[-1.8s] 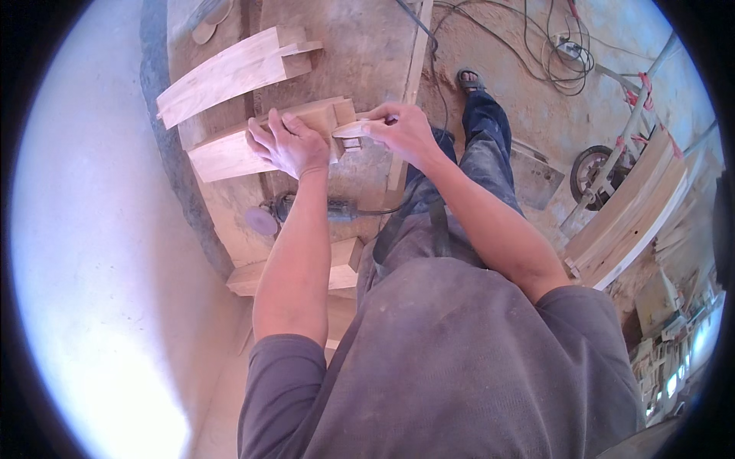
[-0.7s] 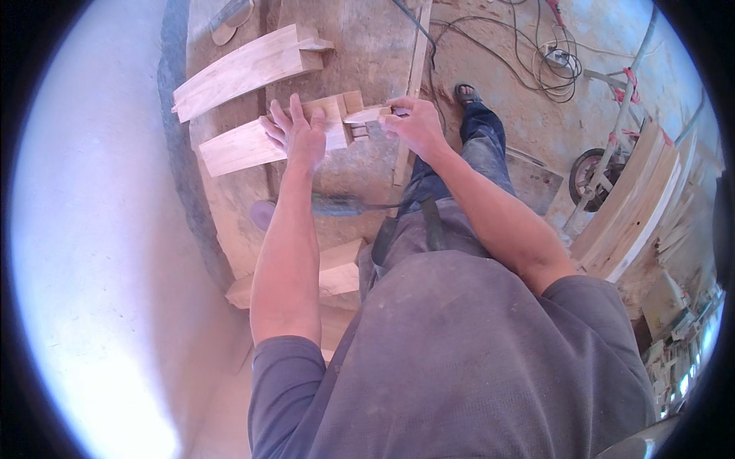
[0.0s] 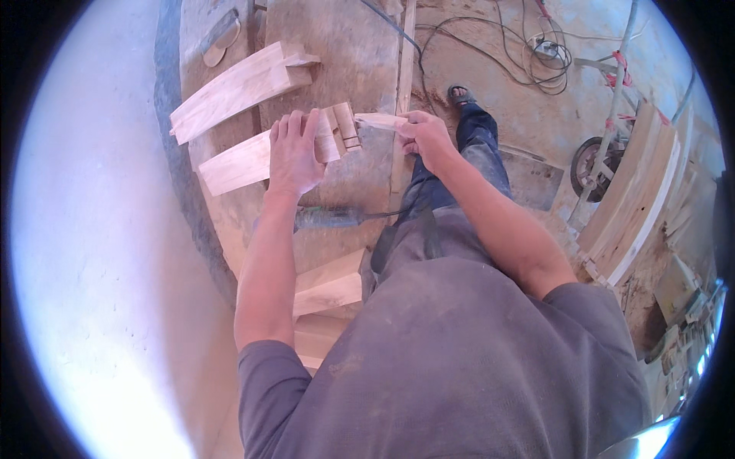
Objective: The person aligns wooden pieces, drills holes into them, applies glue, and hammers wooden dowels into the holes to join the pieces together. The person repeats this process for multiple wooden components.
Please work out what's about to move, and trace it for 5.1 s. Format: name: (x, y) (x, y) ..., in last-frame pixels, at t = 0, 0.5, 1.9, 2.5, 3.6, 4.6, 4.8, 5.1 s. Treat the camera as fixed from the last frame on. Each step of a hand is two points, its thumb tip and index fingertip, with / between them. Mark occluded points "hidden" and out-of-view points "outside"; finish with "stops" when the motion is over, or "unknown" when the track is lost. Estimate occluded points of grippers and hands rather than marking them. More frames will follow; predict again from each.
large curved wooden piece with mortised end: (276, 151) (231, 174) (191, 203) (232, 186) (321, 165) (362, 163) (354, 170) (332, 150)
small flat wooden tenon: (382, 122) (368, 112) (344, 104) hidden (355, 128) (355, 128) hidden hidden
teal electric drill: hidden outside outside outside outside outside outside (537, 121)
left hand: (317, 157)/(315, 113) (259, 192)/(203, 168) (227, 209)/(149, 234) (285, 188)/(222, 211) (335, 164)/(314, 197) (331, 171)/(305, 192) (328, 176)/(300, 194) (313, 157)/(296, 162)
right hand: (395, 124)/(394, 122) (397, 113)/(386, 108) (358, 102)/(364, 94) (279, 186)/(265, 143) (440, 156)/(405, 163) outside outside (526, 98)/(507, 73)

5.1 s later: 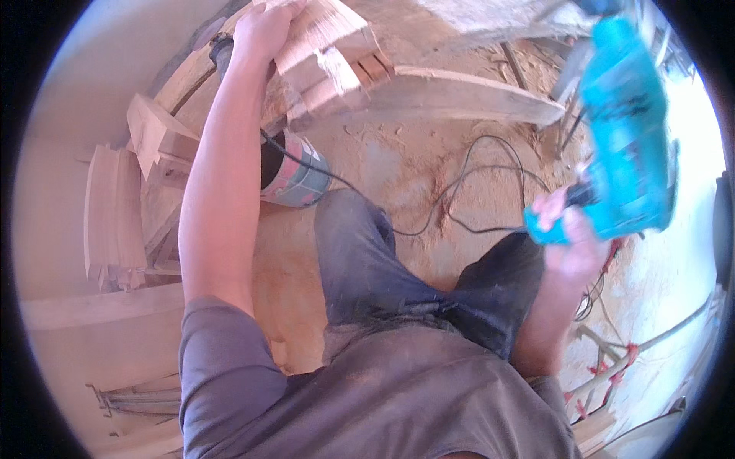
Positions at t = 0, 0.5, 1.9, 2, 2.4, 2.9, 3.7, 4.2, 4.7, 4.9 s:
large curved wooden piece with mortised end: (316, 40) (308, 42) (308, 37) (308, 37) (309, 39) (312, 39) (293, 33) (290, 33) (298, 34) (301, 34)
teal electric drill: (626, 132) (474, 274) (436, 257) (436, 256) (435, 248) (434, 263) (421, 271) (416, 257) (420, 244) (422, 241)
left hand: (299, 3)/(288, 11) (311, 17)/(300, 10) outside/(317, 7) outside/(316, 8) outside/(319, 9) outside/(317, 3) outside outside outside outside/(304, 0)
right hand: (572, 213)/(577, 164) (455, 311)/(468, 297) (422, 308)/(426, 293) (424, 303)/(428, 294) (432, 298)/(436, 282) (424, 316)/(432, 298) (415, 313)/(424, 296) (407, 298)/(418, 288) (412, 282)/(418, 267) (413, 278)/(419, 264)

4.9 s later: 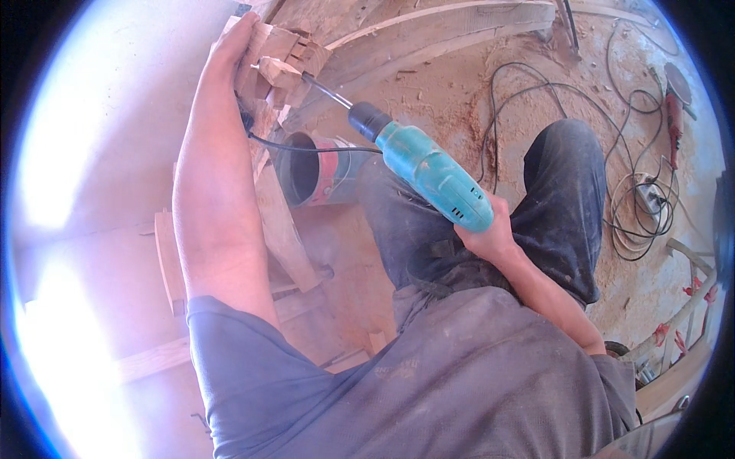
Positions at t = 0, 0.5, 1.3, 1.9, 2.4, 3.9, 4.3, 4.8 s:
teal electric drill: (428, 171) (431, 168) (426, 161) (425, 150) (422, 148) (431, 151) (429, 140) (427, 139)
right hand: (455, 219)/(456, 202) (458, 212)/(456, 195) (453, 203)/(450, 181) (450, 191)/(447, 178) (444, 188)/(443, 175) (443, 186)/(444, 173) (450, 181)/(451, 167) (444, 177)/(444, 161)

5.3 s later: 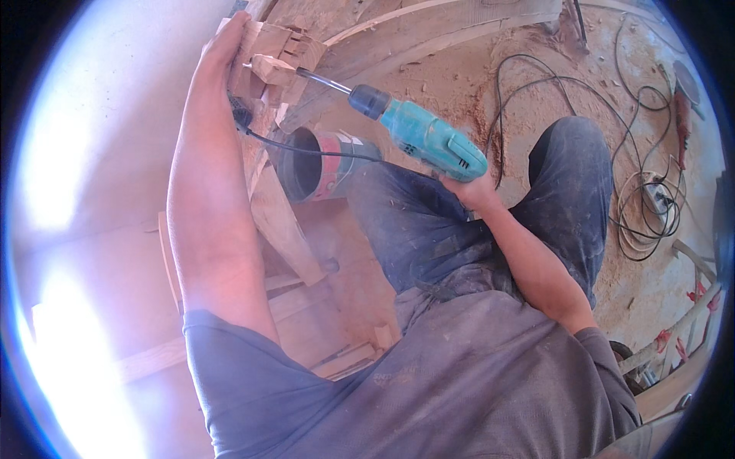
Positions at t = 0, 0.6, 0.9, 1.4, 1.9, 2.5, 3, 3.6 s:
teal electric drill: (426, 137) (422, 146) (424, 139) (432, 143) (437, 149) stops
left hand: (246, 19)/(254, 30) (244, 15)/(263, 27) (250, 16)/(269, 31) (234, 19)/(252, 29) (245, 12)/(257, 28) stops
right hand: (440, 176)/(441, 157) (435, 187)/(436, 171) (444, 177)/(446, 159) (445, 182)/(448, 161) (451, 188)/(452, 171) stops

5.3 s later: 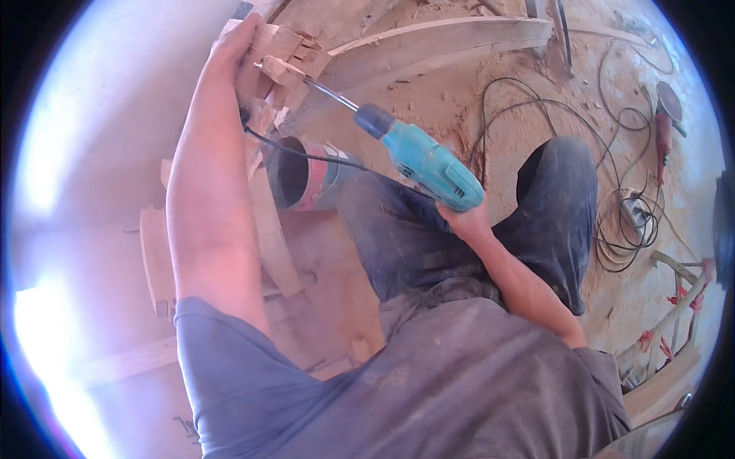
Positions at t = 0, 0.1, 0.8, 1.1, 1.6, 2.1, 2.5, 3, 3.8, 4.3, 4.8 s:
teal electric drill: (427, 163) (426, 163) (425, 165) (422, 165) (451, 185) (543, 134) (508, 31) outside outside outside outside
dark angle grinder with sanding disc: hidden hidden hidden (205, 106) (205, 106) (205, 106) (205, 106) (205, 106) (219, 103) stops
left hand: (256, 13)/(259, 30) (257, 14)/(261, 30) (257, 16)/(260, 31) (260, 17)/(258, 31) (267, 18)/(260, 33) (264, 43)/(237, 50) (285, 93)/(253, 94) (232, 111)/(222, 118) (247, 93)/(246, 100) (246, 87)/(248, 95) (245, 89)/(243, 99)
right hand: (437, 198)/(440, 185) (436, 197)/(439, 184) (434, 204)/(437, 187) (433, 204)/(436, 186) (465, 234)/(468, 222) (528, 210)/(535, 179) (527, 120)/(523, 80) outside outside (457, 77)/(454, 79) (297, 61)/(312, 63)

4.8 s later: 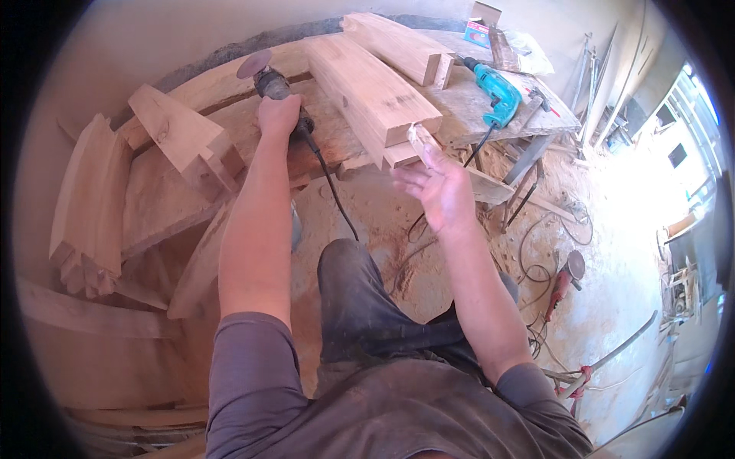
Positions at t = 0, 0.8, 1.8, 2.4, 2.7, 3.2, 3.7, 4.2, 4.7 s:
large curved wooden piece with mortised end: (367, 94) (359, 94) (341, 100) (315, 106) (320, 117) (319, 119) (314, 112) (319, 108) (320, 109)
small flat wooden tenon: hidden hidden hidden (409, 110) (414, 115) (453, 147) (425, 158) (425, 144) (444, 150)
dark angle grinder with sanding disc: (279, 96) (275, 101) (290, 99) (281, 111) (341, 81) stops
left hand: (298, 99)/(279, 103) (290, 98)/(280, 104) (278, 100)/(269, 95) (270, 84)/(237, 74) (370, 65)/(339, 51) (370, 68)/(338, 59) (369, 65)/(341, 60) (360, 66)/(349, 65) (372, 64)/(352, 61)
right hand: (428, 146)/(411, 146) (429, 139)/(426, 123) (403, 202)/(425, 173) (432, 227)/(435, 213) (421, 127)/(418, 113) (463, 161)/(459, 147) (430, 165)/(428, 155) (429, 138)/(425, 137) (453, 171)/(454, 153)

